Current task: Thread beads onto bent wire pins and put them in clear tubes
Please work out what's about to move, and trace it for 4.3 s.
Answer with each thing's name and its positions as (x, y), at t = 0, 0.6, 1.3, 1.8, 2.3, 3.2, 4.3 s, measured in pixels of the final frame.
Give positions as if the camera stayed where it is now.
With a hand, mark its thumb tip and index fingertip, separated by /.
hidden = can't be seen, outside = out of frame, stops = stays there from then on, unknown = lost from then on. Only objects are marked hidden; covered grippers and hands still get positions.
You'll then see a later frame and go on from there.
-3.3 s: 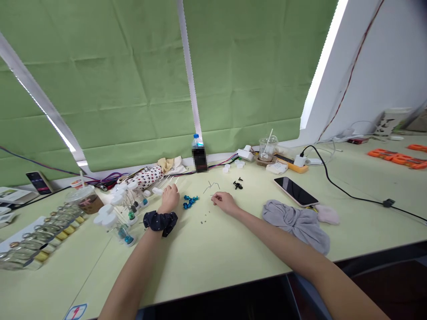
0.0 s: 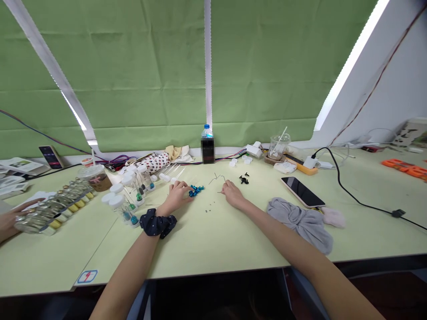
blue bead: hidden hidden hidden hidden hidden (191, 191) (206, 197)
thin metal pin: hidden hidden hidden (168, 179) (210, 194) hidden hidden
left hand: (193, 198)/(194, 191) (168, 194)/(167, 193) (175, 192)/(174, 192) (173, 181)/(173, 180) (211, 196)/(211, 197) (191, 196)/(194, 195) (210, 201)/(207, 198)
right hand: (224, 191)/(222, 193) (224, 190)/(223, 193) (223, 190)/(223, 192) (224, 189)/(222, 191) (213, 196)/(211, 193) (218, 189)/(213, 189) (215, 195)/(209, 197)

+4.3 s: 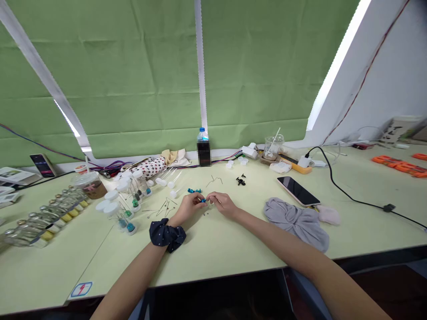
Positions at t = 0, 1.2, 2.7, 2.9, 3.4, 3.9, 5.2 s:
left hand: (207, 204)/(205, 202) (207, 204)/(205, 200) (198, 191)/(200, 193) (197, 192)/(198, 194) stops
right hand: (212, 198)/(206, 200) (211, 198)/(204, 198) (220, 195)/(221, 197) (218, 197)/(217, 199) (211, 214)/(206, 215) stops

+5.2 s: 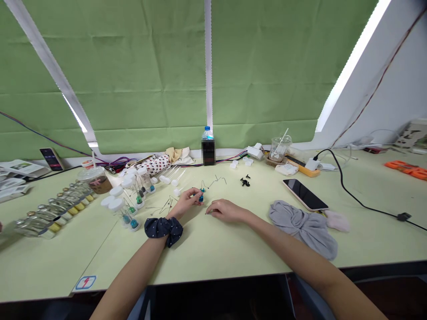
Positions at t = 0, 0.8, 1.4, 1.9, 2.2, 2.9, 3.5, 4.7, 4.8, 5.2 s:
left hand: (202, 194)/(203, 195) (201, 194)/(203, 195) (201, 193)/(203, 195) (201, 193)/(203, 192) (203, 198)/(205, 191) (206, 203)/(204, 197) (207, 202)/(204, 197) (209, 203)/(204, 199) stops
right hand: (214, 213)/(206, 215) (214, 213)/(207, 215) (214, 213)/(207, 215) (213, 211)/(207, 213) (213, 202)/(206, 203) (212, 199)/(206, 198) (213, 198)/(207, 197) (214, 197)/(213, 199) stops

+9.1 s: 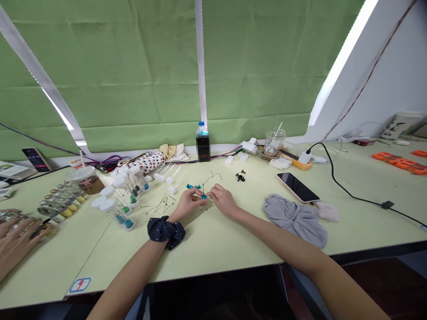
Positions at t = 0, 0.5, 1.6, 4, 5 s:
blue bead: (204, 197) (202, 195) (203, 195) (197, 188) (202, 192)
thin metal pin: (204, 188) (201, 187) (202, 186) (190, 191) (194, 193)
left hand: (207, 201)/(201, 198) (206, 199)/(200, 195) (206, 199)/(204, 195) (198, 191)/(197, 187) (199, 195)/(200, 190)

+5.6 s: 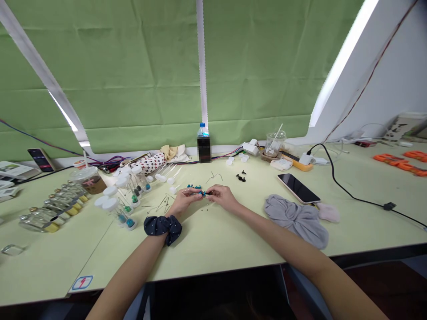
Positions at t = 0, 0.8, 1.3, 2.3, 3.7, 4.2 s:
right hand: (207, 197)/(207, 195) (208, 195)/(209, 191) (209, 195)/(209, 192) (208, 191)/(210, 196) (208, 189)/(210, 198) (210, 187)/(211, 197)

